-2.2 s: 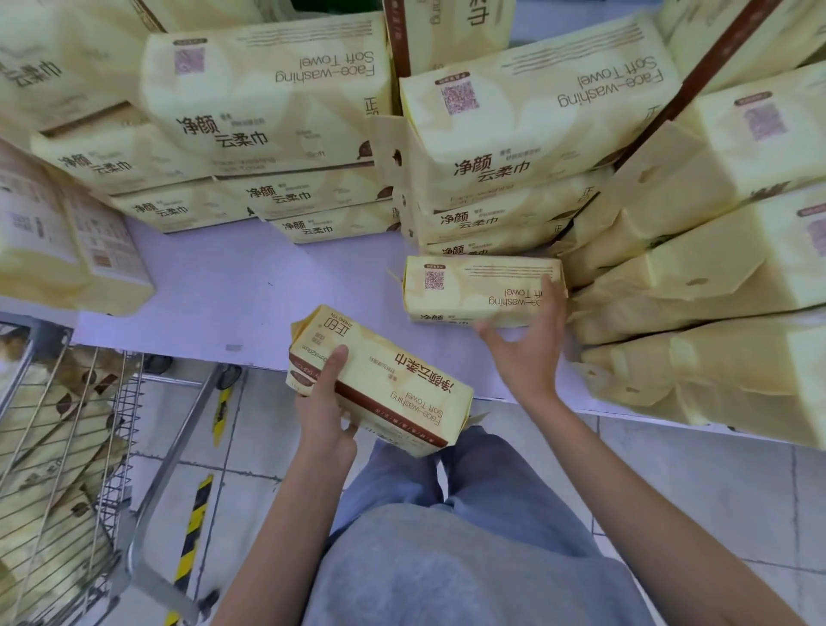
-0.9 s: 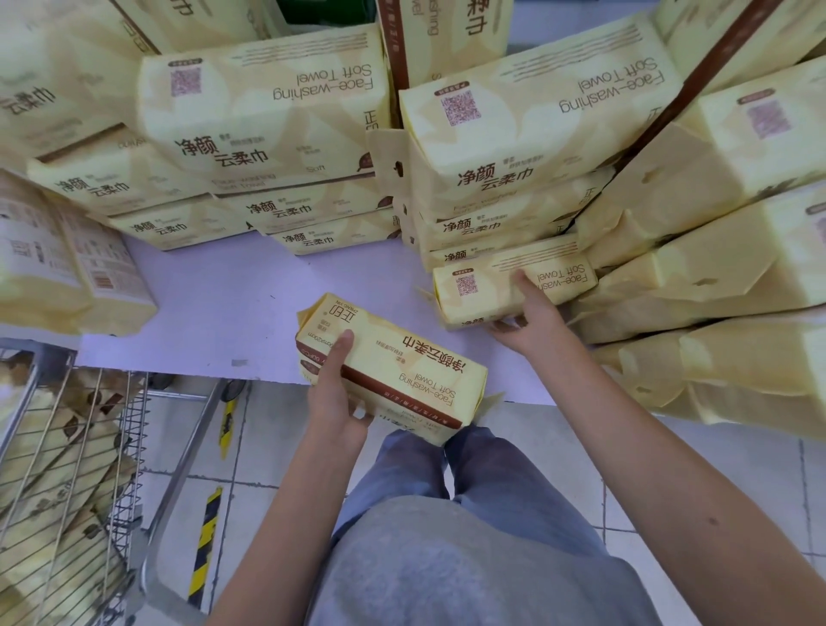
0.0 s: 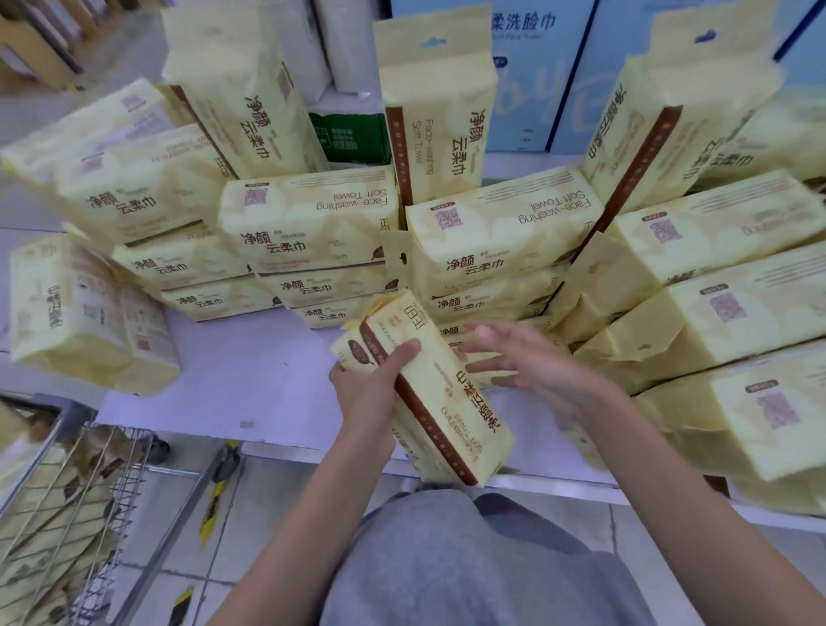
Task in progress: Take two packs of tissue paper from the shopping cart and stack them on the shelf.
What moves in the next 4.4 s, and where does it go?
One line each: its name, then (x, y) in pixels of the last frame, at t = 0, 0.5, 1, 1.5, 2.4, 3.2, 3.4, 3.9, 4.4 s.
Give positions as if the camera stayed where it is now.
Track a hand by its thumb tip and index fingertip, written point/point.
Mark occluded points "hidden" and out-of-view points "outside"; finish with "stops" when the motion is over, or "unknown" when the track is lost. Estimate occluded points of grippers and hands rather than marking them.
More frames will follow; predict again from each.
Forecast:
yellow tissue pack: (426, 390) (420, 381) (449, 370) (484, 326) (491, 342) stops
left hand: (415, 342)/(370, 353) (475, 401)/(400, 301) (381, 379)/(387, 382) (447, 378)/(402, 320) (423, 399)/(396, 372) outside outside outside outside
right hand: (469, 333)/(455, 325) (420, 349)/(437, 296) (512, 347)/(502, 321) (528, 309)/(531, 310) (485, 389)/(504, 377) (457, 601)/(435, 549) outside outside outside

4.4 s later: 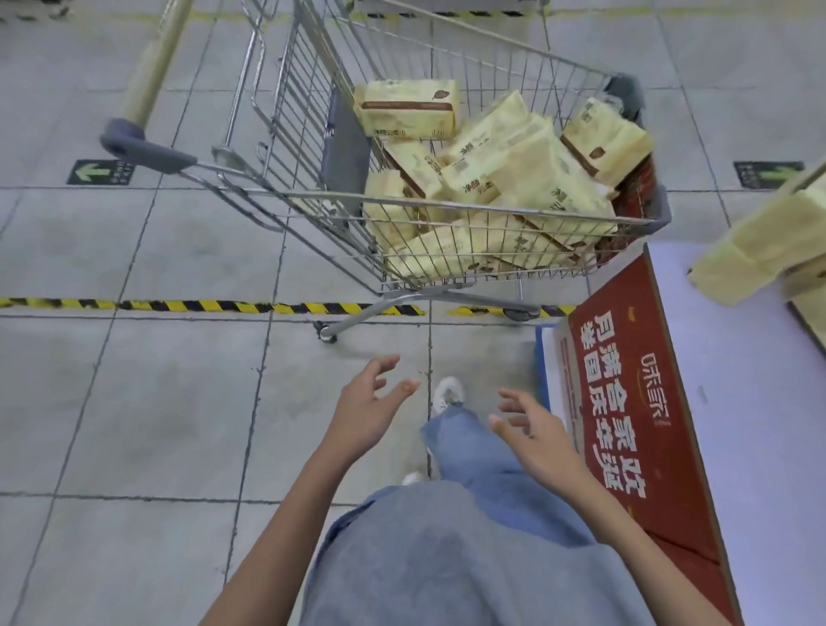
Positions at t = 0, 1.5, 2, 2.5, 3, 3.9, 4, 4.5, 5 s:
yellow tissue pack: (501, 161) (510, 169) (481, 155) (445, 118) (431, 107) (539, 231) (544, 279) (495, 492) (606, 531)
yellow tissue pack: (555, 200) (534, 220) (559, 177) (600, 121) (593, 165) (535, 415) (517, 468) outside outside
left hand: (412, 373)/(400, 354) (502, 182)/(483, 149) (492, 151)/(460, 137) (444, 103)/(433, 117) (425, 85)/(430, 110) (532, 201)/(537, 224) (535, 251)/(539, 275) (497, 481)/(496, 493) (622, 524)/(620, 538)
right hand: (488, 415)/(493, 388) (536, 207)/(551, 167) (555, 157)/(586, 130) (631, 56)/(641, 61) (636, 92)/(627, 103) (583, 397)/(592, 401) (560, 465)/(571, 465) outside outside

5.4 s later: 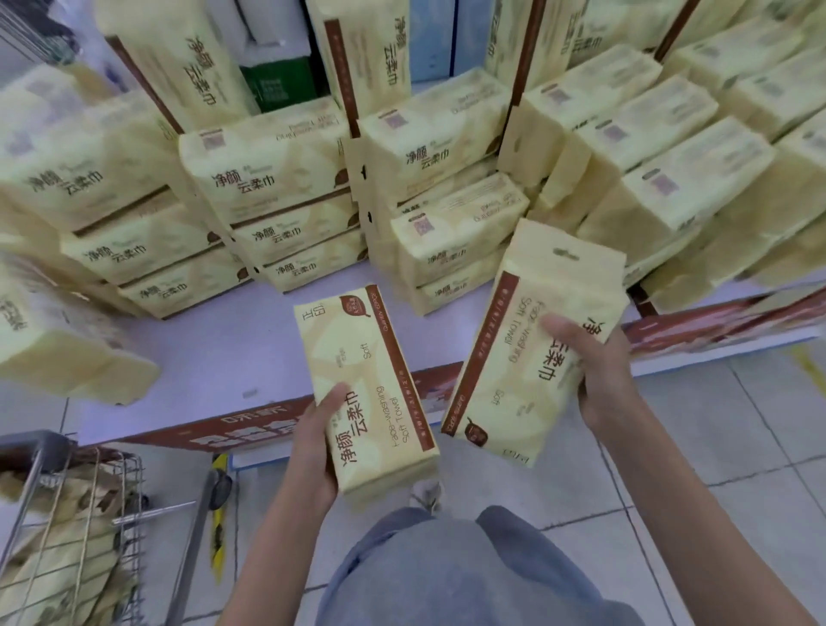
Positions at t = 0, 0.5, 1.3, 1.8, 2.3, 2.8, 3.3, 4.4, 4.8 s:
yellow tissue pack: (365, 390) (371, 347) (409, 344) (445, 337) (487, 305) (496, 282) (498, 285) (427, 371) hidden
yellow tissue pack: (532, 342) (426, 163) (476, 177) (475, 177) (475, 177) (475, 177) (475, 177) hidden hidden
left hand: (353, 391)/(363, 384) (353, 351)/(364, 347) (393, 356)/(370, 362) (461, 360)/(400, 323) (420, 343)/(416, 359) (449, 327)/(431, 329) (444, 335)/(429, 351) outside outside
right hand: (530, 326)/(547, 293) (424, 202)/(399, 91) (446, 215)/(452, 158) (433, 279)/(451, 290) (507, 289)/(502, 295) (518, 285)/(518, 292) (506, 299)/(512, 319) (275, 612)/(261, 578) outside/(200, 614)

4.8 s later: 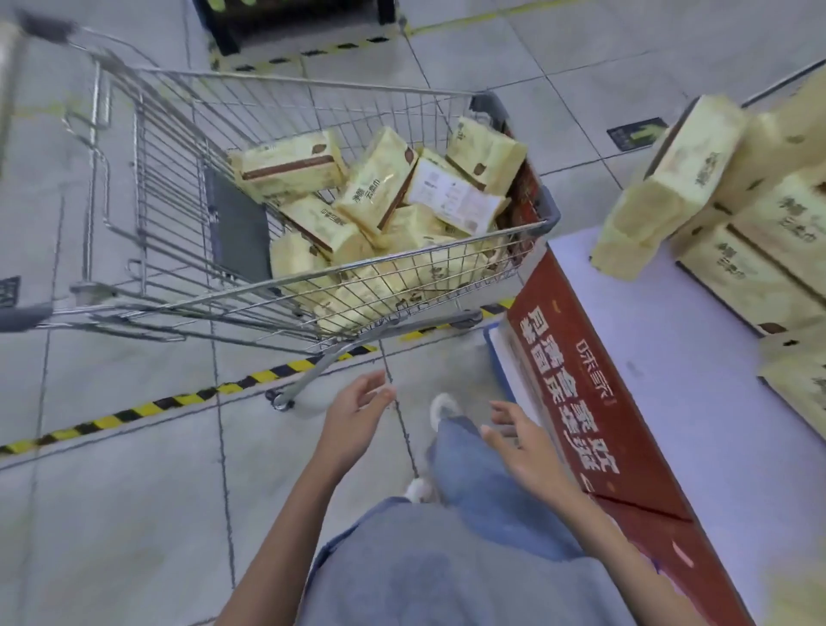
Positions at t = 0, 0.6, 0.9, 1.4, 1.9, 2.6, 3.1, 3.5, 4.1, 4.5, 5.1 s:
yellow tissue pack: (288, 165) (288, 165) (288, 165) (293, 165) (293, 175) (286, 172) (280, 153) (313, 205) (275, 247) (318, 278) (403, 519)
yellow tissue pack: (377, 178) (377, 178) (377, 178) (369, 181) (374, 187) (373, 154) (419, 134) (461, 168) (433, 220) (458, 349) outside
left hand: (392, 386)/(388, 371) (357, 264)/(350, 249) (326, 175)/(313, 172) (311, 171)/(295, 141) (312, 179)/(304, 151) (306, 165)/(279, 151) (278, 114)/(265, 133) (294, 159)/(299, 172) (257, 205)/(274, 217) (306, 239)/(328, 246) (415, 513)/(449, 481)
right hand: (481, 427)/(487, 403) (428, 222)/(427, 210) (374, 155)/(378, 143) (368, 183)/(355, 161) (386, 191)/(361, 172) (386, 168)/(360, 140) (418, 138)/(438, 118) (462, 178)/(470, 164) (418, 227)/(452, 225) (434, 358)/(485, 356) outside

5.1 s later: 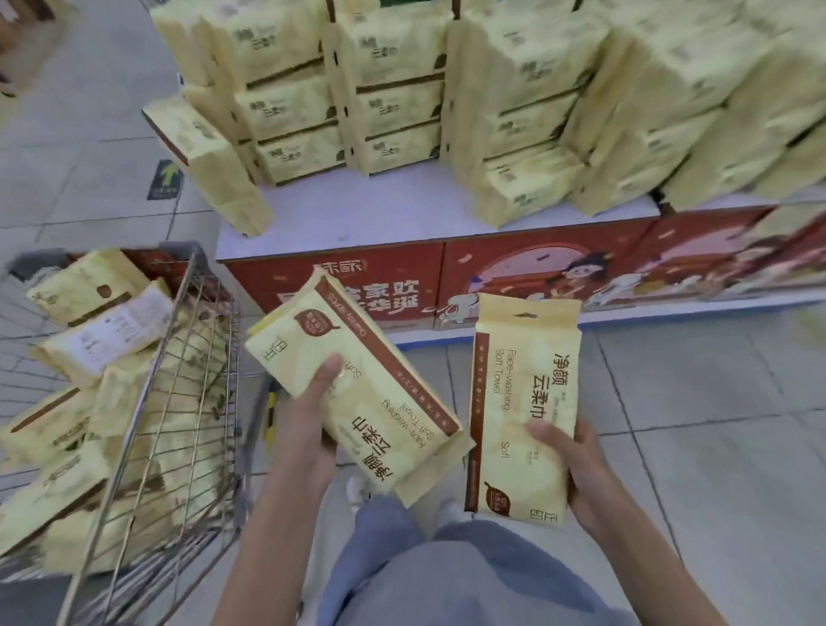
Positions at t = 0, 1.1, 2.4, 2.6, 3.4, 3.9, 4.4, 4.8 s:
yellow tissue pack: (357, 385) (455, 246) (454, 210) (458, 194) (493, 108) (529, 125) (541, 123) (534, 124)
yellow tissue pack: (523, 407) (600, 245) (537, 148) (536, 146) (534, 166) stops
left hand: (343, 362)/(341, 345) (482, 180)/(463, 191) (490, 142)/(457, 157) (507, 126)/(467, 139) (584, 72)/(530, 20) (523, 72)/(483, 103) (538, 72)/(513, 83) (531, 68)/(502, 96)
right hand: (522, 431)/(527, 400) (609, 228)/(605, 231) (547, 159)/(534, 106) (549, 155)/(531, 106) (569, 13)/(572, 30) (591, 47)/(586, 67) (589, 60)/(581, 99) (586, 67)/(585, 100)

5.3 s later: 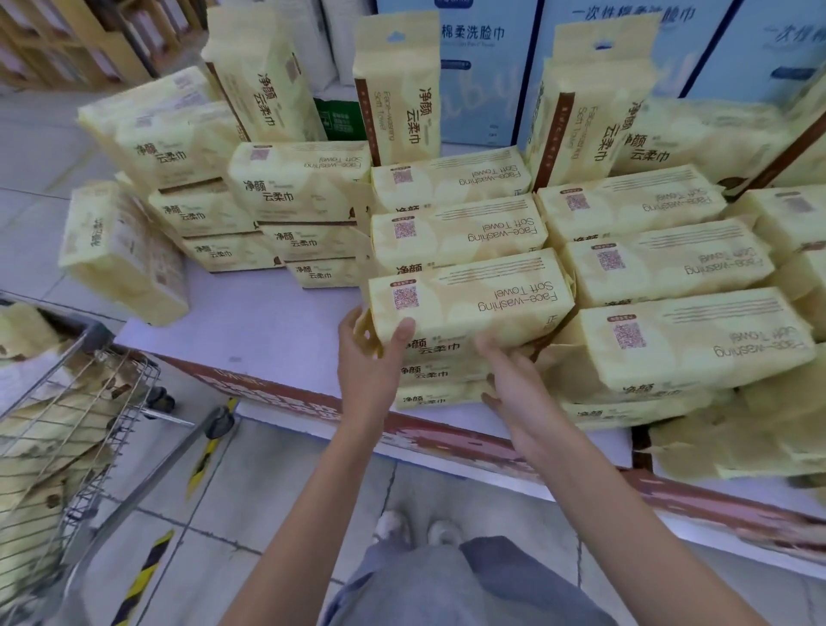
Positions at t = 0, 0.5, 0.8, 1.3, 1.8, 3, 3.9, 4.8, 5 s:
left hand: (415, 315)/(370, 304) (375, 497)/(353, 470) (305, 595)/(281, 576) outside (4, 547)/(1, 544) outside outside outside outside
right hand: (473, 333)/(486, 331) (437, 466)/(434, 433) (368, 516)/(358, 480) (172, 534)/(171, 500) (103, 489)/(107, 465) outside outside outside outside

